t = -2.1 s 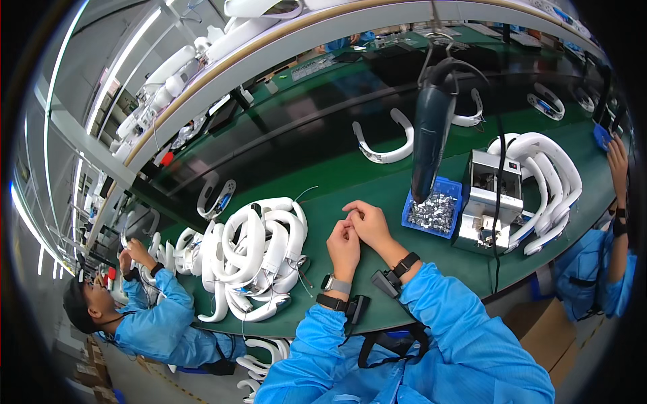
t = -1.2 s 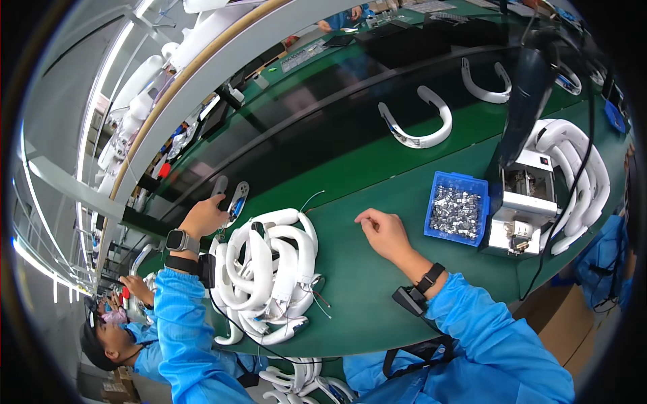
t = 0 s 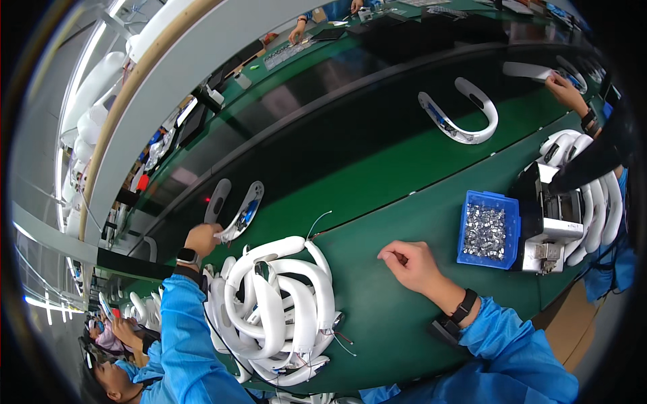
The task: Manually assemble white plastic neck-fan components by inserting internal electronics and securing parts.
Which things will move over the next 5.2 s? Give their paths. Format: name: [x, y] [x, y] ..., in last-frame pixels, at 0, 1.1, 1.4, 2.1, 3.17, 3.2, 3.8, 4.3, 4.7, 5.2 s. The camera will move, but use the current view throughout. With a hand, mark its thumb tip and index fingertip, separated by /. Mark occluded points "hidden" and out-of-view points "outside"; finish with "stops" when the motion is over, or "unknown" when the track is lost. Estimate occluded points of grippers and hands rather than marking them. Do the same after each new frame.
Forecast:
white neck fan: [233, 220] [484, 371] [480, 339] [461, 334] [469, 321] [469, 321] [472, 322] [479, 328] [490, 336] [477, 317]
dark electric screwdriver: [598, 154] [598, 154] [598, 154] [598, 154] [598, 154] [598, 154] [598, 154] [609, 222] [600, 249] [591, 259]
left hand: [218, 242]/[220, 234] [434, 319]/[442, 288] [464, 322]/[465, 295] [453, 318]/[455, 287] [457, 316]/[458, 281] [456, 316]/[457, 282] [464, 319]/[464, 281] [455, 314]/[458, 285] [457, 319]/[442, 277] [461, 315]/[448, 272]
right hand: [388, 254]/[386, 255] [453, 350]/[454, 325] [472, 229]/[470, 224] [473, 226]/[473, 224] [478, 327]/[484, 326] [477, 328]/[483, 327] [554, 311]/[583, 282] [601, 233]/[601, 203] [584, 250]/[597, 228] [572, 257]/[584, 242]

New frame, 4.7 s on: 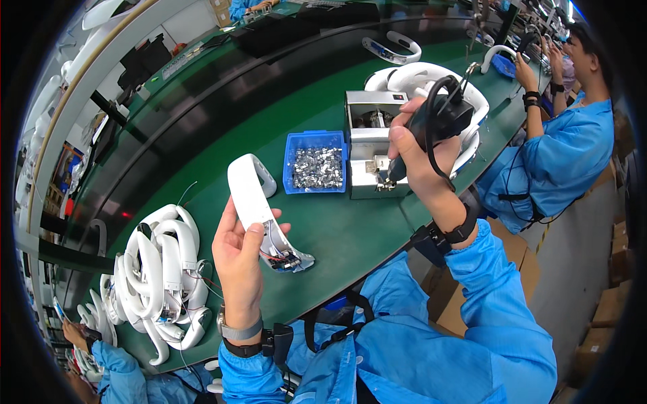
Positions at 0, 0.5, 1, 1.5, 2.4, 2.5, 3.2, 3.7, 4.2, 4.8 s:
white neck fan: [257, 210] [263, 207] [268, 206] [270, 209] [286, 242] [289, 244] [269, 204] [277, 202] [283, 197] [275, 198]
dark electric screwdriver: [430, 129] [420, 144] [370, 95] [169, 127] [137, 158] [151, 139] [429, 132] [405, 126] [387, 81] [352, 101]
left hand: [259, 221]/[244, 191] [264, 218]/[250, 186] [270, 215]/[251, 181] [274, 213]/[256, 178] [271, 216]/[260, 188] [275, 214]/[271, 194] [277, 227]/[272, 205] [287, 225]/[280, 200] [301, 221]/[296, 197] [297, 223]/[293, 197]
right hand: [389, 129]/[403, 105] [385, 145]/[394, 126] [412, 73]/[330, 61] [313, 14]/[181, 111] [223, 141]/[164, 159] [250, 107]/[166, 157] [468, 148]/[389, 122] [446, 126]/[378, 122] [515, 78]/[305, 46] [492, 93]/[271, 76]

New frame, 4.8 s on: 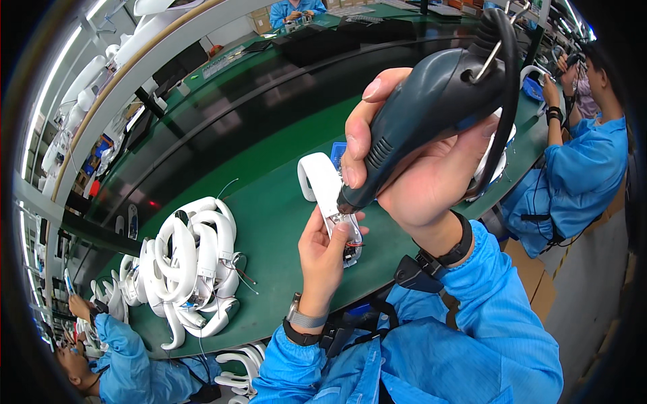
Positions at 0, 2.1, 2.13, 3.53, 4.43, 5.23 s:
white neck fan: [327, 197] [263, 267] [262, 266] [252, 188] [255, 180] [258, 181]
dark electric screwdriver: [420, 116] [388, 67] stops
left hand: [346, 221]/[342, 198] [205, 280]/[202, 266] [203, 275]/[200, 262] [244, 196]/[238, 185] [246, 196]/[252, 189] [248, 195]/[253, 190]
right hand: [518, 117]/[362, 88] [284, 296]/[275, 274] [279, 294]/[270, 269] [269, 235]/[270, 219] [271, 240]/[271, 221] [272, 240]/[269, 222]

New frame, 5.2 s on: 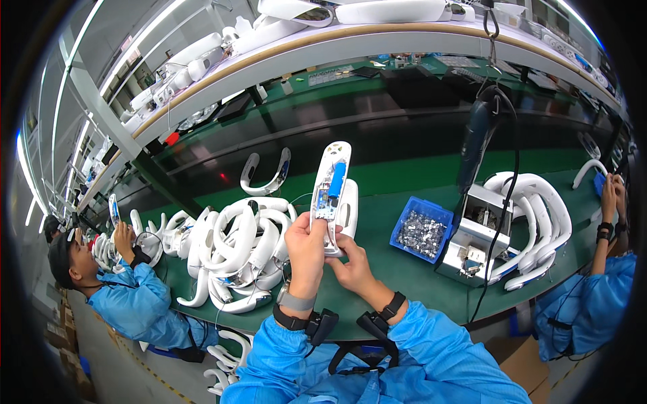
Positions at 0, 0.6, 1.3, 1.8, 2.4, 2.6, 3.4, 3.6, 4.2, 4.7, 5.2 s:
white neck fan: [333, 204] [331, 208] [337, 208] [397, 146] [416, 166] stops
white neck fan: [265, 183] [265, 183] [265, 183] [265, 183] [222, 182] [156, 188] [352, 280] [355, 274] [362, 264] [363, 258] [363, 256]
small metal clip: hidden hidden hidden hidden hidden hidden hidden hidden [419, 231] [370, 261] [366, 263]
left hand: [322, 217]/[328, 214] [317, 220]/[330, 215] [320, 219]/[331, 211] [357, 234]/[358, 223] [359, 238]/[360, 239] [331, 228]/[333, 221] [342, 241]/[362, 234] [341, 244]/[357, 231] [357, 248]/[371, 236] [368, 260]/[373, 235] [363, 261]/[370, 238]
right hand: [326, 261]/[330, 245] [330, 256]/[333, 242] [337, 250]/[340, 235] [386, 152]/[383, 142] [325, 187]/[325, 181] [323, 175]/[328, 171] [419, 238]/[418, 234] [414, 233]/[414, 230] [412, 236]/[416, 234] [381, 278]/[386, 270] [378, 270]/[380, 264]

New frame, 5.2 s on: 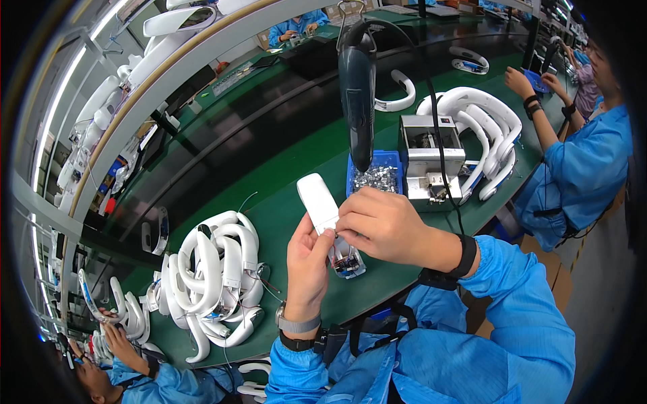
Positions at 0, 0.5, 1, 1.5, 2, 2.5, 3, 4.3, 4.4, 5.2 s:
white neck fan: [325, 217] [319, 222] [351, 206] [351, 203] [345, 212] [335, 226] [345, 239] [344, 205] [344, 205] [319, 217]
dark electric screwdriver: [357, 96] [379, 85] [465, 142] [464, 152] [431, 114] [349, 130] [325, 132] [454, 145] [453, 145] [372, 134]
left hand: [330, 230]/[327, 206] [323, 227]/[325, 202] [344, 222]/[345, 201] [344, 217]/[342, 197] [347, 217]/[348, 196] [346, 214]/[349, 193] [348, 216]/[348, 194] [367, 227]/[350, 209] [368, 227]/[351, 208] [372, 226]/[359, 202]
right hand: [349, 232]/[348, 225] [379, 86]/[370, 64] [437, 144]/[444, 120] [430, 159]/[440, 137] [485, 87]/[380, 85] [409, 88]/[297, 119] [388, 110]/[285, 142] [486, 138]/[436, 129] [484, 135]/[435, 130] [475, 101]/[316, 108]

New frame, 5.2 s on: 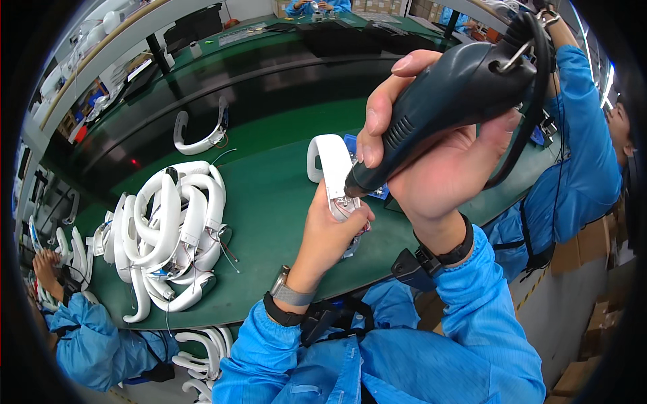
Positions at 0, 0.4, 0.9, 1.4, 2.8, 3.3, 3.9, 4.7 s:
white neck fan: [335, 180] [331, 180] [327, 185] [299, 225] [246, 171] [258, 163] [255, 168] [251, 166]
dark electric screwdriver: [435, 109] [407, 105] [367, 100] [442, 60] stops
left hand: [366, 210]/[356, 182] [366, 208]/[354, 177] [362, 207]/[350, 180] [247, 196]/[299, 204] [222, 190]/[226, 185] [244, 189]/[242, 181] [243, 176]/[246, 164] [246, 182]/[258, 174]
right hand: [533, 117]/[394, 61] [507, 95]/[351, 71] [455, 65]/[311, 93] [324, 189]/[308, 141] [264, 222]/[267, 204] [268, 225]/[273, 205] [264, 229]/[264, 209] [270, 224]/[267, 204]

